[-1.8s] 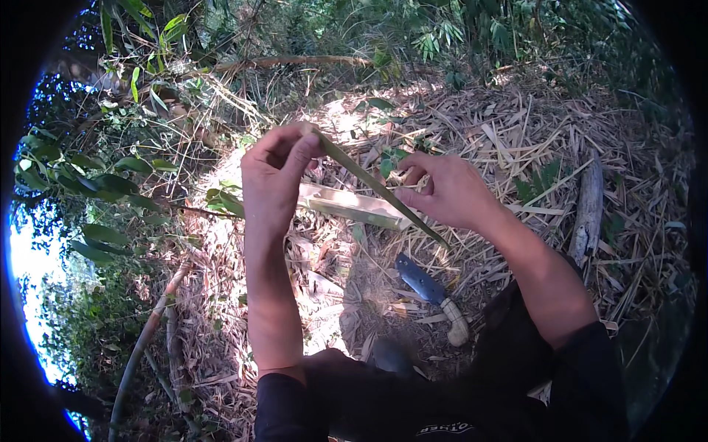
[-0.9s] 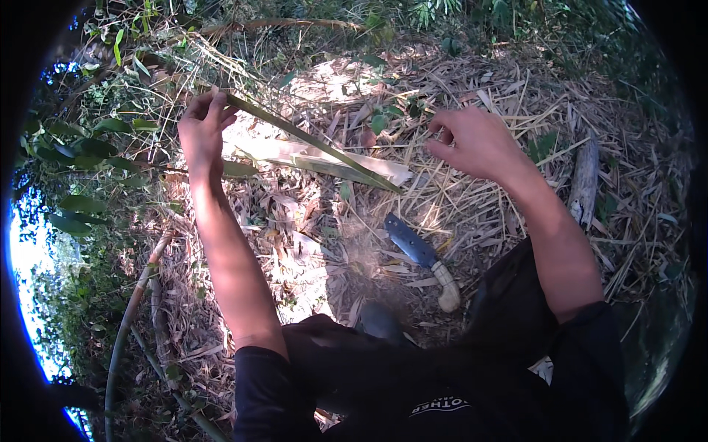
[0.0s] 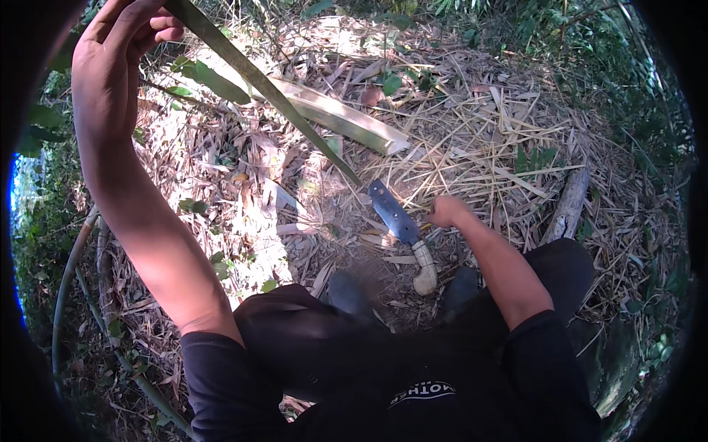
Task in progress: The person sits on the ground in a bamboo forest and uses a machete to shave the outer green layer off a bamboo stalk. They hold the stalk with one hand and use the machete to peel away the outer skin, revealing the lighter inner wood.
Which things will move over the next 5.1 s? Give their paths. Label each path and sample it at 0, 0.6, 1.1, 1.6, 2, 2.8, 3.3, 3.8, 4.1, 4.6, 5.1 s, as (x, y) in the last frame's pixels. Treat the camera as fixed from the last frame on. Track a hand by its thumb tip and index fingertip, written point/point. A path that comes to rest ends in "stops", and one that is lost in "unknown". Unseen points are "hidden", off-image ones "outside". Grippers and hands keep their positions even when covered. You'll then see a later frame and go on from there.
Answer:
thin green bamboo strip: (277, 98) (258, 131) (286, 184) (306, 192) (305, 178) (314, 184) (286, 185) (262, 178) (260, 177) (257, 175) (265, 187)
machete with pale handle: (404, 227) (400, 228) (386, 151) (295, 170) (308, 171) (281, 201) (307, 181) (367, 189) (362, 192) (392, 202) (394, 192)
left hand: outside (167, 91)/(172, 78) (198, 205)/(183, 189) (239, 216)/(215, 200) (225, 192)/(210, 179) (204, 211)/(194, 199) (193, 197)/(184, 188) (168, 179)/(166, 172) (159, 179)/(161, 175) (159, 177)/(162, 168) (160, 195)/(165, 179)
right hand: (427, 217)/(434, 210) (405, 253)/(423, 238) (404, 206)/(412, 195) (347, 246)/(354, 216) (353, 234)/(364, 215) (342, 253)/(343, 227) (353, 219)/(358, 207) (383, 213)/(388, 207) (381, 215)/(385, 207) (411, 227)/(415, 227) (401, 221)/(410, 220)

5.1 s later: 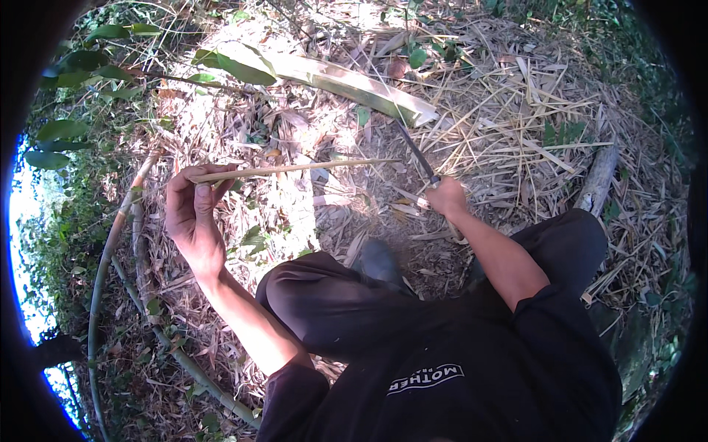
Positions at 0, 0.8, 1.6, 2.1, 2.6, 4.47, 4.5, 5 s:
thin green bamboo strip: (297, 168) (288, 156) (297, 153) (291, 156) (296, 160) (289, 170) stops
machete with pale handle: (423, 162) (375, 171) (368, 162) (418, 175) (422, 178) (370, 170) (367, 177) (350, 173)
left hand: (200, 184)/(203, 169) (193, 160)/(195, 153) (193, 158)/(193, 156) (189, 163)/(189, 160) (190, 171)/(191, 166) (195, 168)/(194, 174) (194, 168)/(193, 174) (190, 163)/(189, 176)
right hand: (430, 191)/(439, 189) (395, 196)/(401, 185) (397, 192)/(402, 184) (425, 197)/(432, 194) (426, 202)/(435, 207) (388, 200)/(395, 192) (384, 202)/(392, 194) (381, 203)/(388, 193)

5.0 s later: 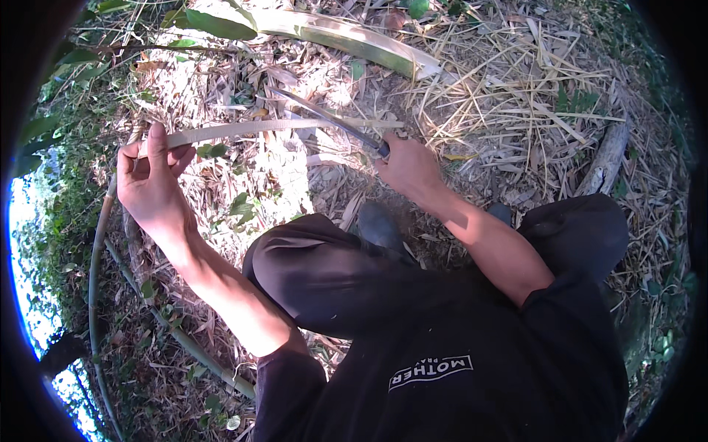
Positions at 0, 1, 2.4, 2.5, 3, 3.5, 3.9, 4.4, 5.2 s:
thin green bamboo strip: (274, 125) (297, 124) hidden hidden hidden (340, 94) (322, 98) (329, 103) (311, 106)
machete with pale handle: (348, 128) (410, 151) (409, 124) (416, 130) (436, 149) (386, 106) (413, 134) (433, 148) (425, 152)
left hand: (156, 127)/(158, 142) (129, 119)/(166, 131) unknown
right hand: (384, 161)/(392, 150) (414, 168)/(422, 161) (424, 166)/(434, 162) (428, 167)/(438, 161) (442, 175)/(443, 180) (402, 147)/(412, 142) (421, 169)/(432, 167) (440, 175)/(443, 171) (440, 164)/(430, 174)

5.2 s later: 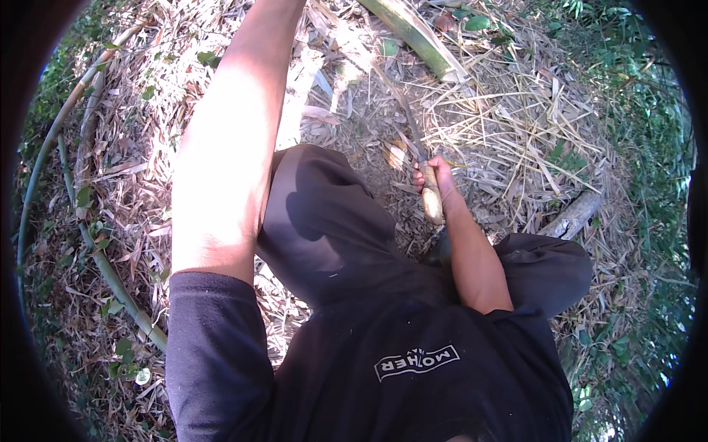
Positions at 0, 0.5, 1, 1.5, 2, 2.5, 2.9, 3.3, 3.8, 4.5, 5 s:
thin green bamboo strip: (360, 50) (354, 40) (352, 37) (358, 30) (360, 8) (392, 25) (388, 37) (385, 32) (276, 51) outside outside
machete with pale handle: (419, 144) (409, 114) (406, 121) (401, 108) (389, 51) (363, 54) (380, 99) (404, 133) (420, 104) (441, 141) (441, 141)
right hand: (430, 159)/(416, 165) (422, 134)/(407, 140) (416, 138)/(403, 145) (411, 128)/(396, 135) (399, 110)/(416, 106) (386, 119)/(394, 114) (393, 133)/(400, 132) (406, 160)/(411, 165) (410, 103)/(433, 80) (504, 93)/(506, 124) (527, 94)/(516, 116)

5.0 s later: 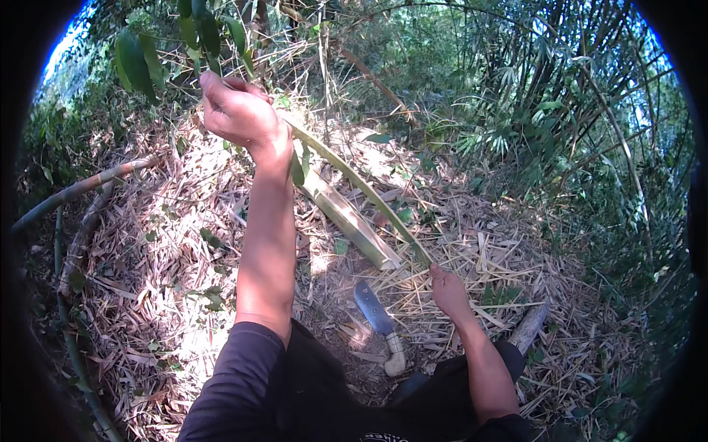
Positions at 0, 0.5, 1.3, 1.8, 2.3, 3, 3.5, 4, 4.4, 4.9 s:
thin green bamboo strip: (352, 177) (359, 209) (380, 236) (355, 254) (358, 261) (332, 256) (418, 247) (416, 250) (415, 263) (414, 264)
left hand: (200, 77)/(240, 89) (249, 105)/(271, 107) (339, 125)/(359, 130) (330, 137)/(341, 141) (331, 113)/(343, 116) (334, 116)/(338, 120) (362, 115)/(363, 123) (356, 112)/(363, 118) stops
right hand: (433, 266)/(433, 284) (455, 306)/(454, 311) (435, 318)/(430, 280) (411, 329)/(407, 289) (432, 327)/(408, 285) (444, 338)/(420, 283) (500, 341)/(445, 286) (489, 358)/(427, 275) (493, 380)/(435, 285) (490, 383)/(434, 282)

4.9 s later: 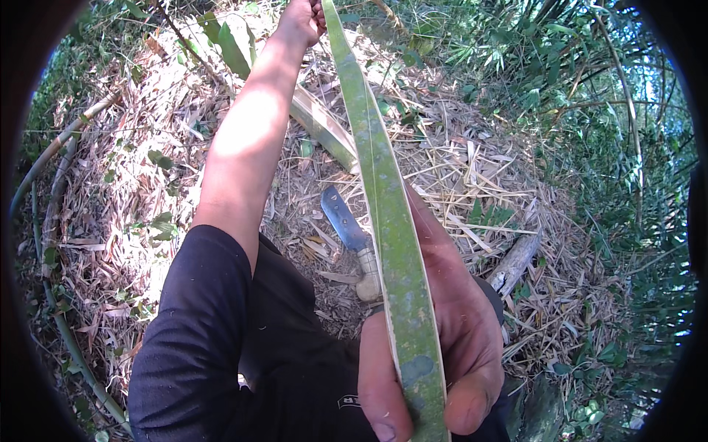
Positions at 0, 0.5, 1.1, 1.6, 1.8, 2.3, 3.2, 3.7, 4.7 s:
thin green bamboo strip: (377, 160) (378, 159) (382, 159) (339, 111) (307, 90) (230, 119) (221, 176) (236, 186) (237, 177)
machete with pale handle: (351, 233) (351, 233) (351, 233) (351, 233) (351, 233) (347, 233) (254, 188) (253, 197) (254, 207)
left hand: outside outside (325, 13)/outside outside outside (154, 42)/(185, 51) (126, 132)/(150, 188) (109, 144)/(140, 198) (113, 118)/(130, 160)
right hand: (491, 439)/(394, 184) (528, 433)/(386, 187) (525, 426)/(392, 197) (384, 238)/(375, 200) (369, 223)/(380, 205) (352, 262)/(370, 245) (279, 243)/(290, 233) (276, 253)/(285, 245) (281, 248)/(290, 240)

